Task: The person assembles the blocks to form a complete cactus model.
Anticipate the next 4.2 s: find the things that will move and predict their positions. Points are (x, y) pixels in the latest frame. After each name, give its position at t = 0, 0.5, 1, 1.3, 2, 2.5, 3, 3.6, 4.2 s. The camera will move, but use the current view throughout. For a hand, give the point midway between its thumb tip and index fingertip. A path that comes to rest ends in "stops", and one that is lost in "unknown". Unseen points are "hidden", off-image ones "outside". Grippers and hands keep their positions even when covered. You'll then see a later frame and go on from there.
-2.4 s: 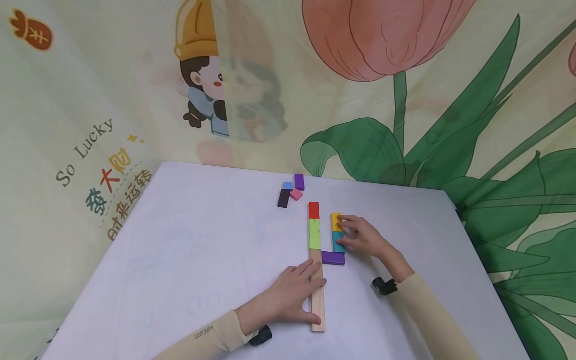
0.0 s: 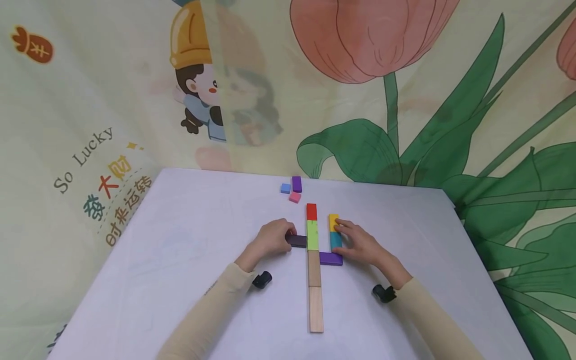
small light blue block: (285, 188) (285, 188) (285, 188) (287, 187) (285, 185) (309, 192) (311, 198) stops
left hand: (290, 243) (291, 242) (285, 191) (289, 187) (286, 186) (307, 192) (309, 199) (308, 199) (305, 193)

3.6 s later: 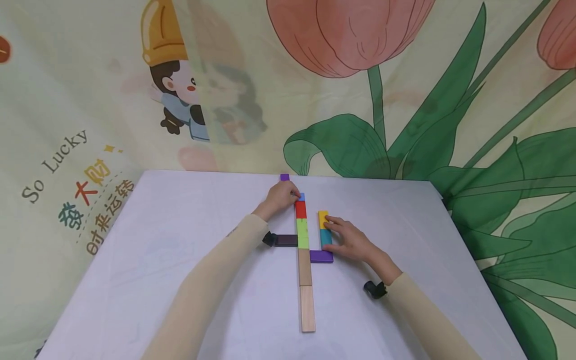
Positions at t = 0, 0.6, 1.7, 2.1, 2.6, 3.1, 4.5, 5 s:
purple rectangular block: (284, 178) (287, 183) (285, 182) (287, 186) (273, 218) (275, 221) stops
left hand: (297, 197) (293, 191) (282, 178) (283, 180) (271, 212) (274, 217) (275, 221) (276, 199)

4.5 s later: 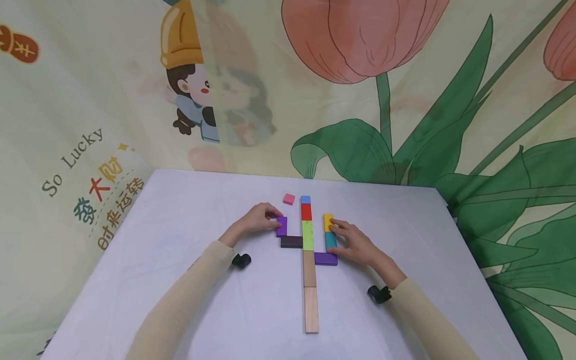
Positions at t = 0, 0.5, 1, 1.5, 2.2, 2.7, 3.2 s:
small pink block: (289, 199) (289, 199) (290, 202) (283, 207) (282, 212) stops
left hand: (281, 222) (282, 200) (290, 200) (282, 204) (281, 210) stops

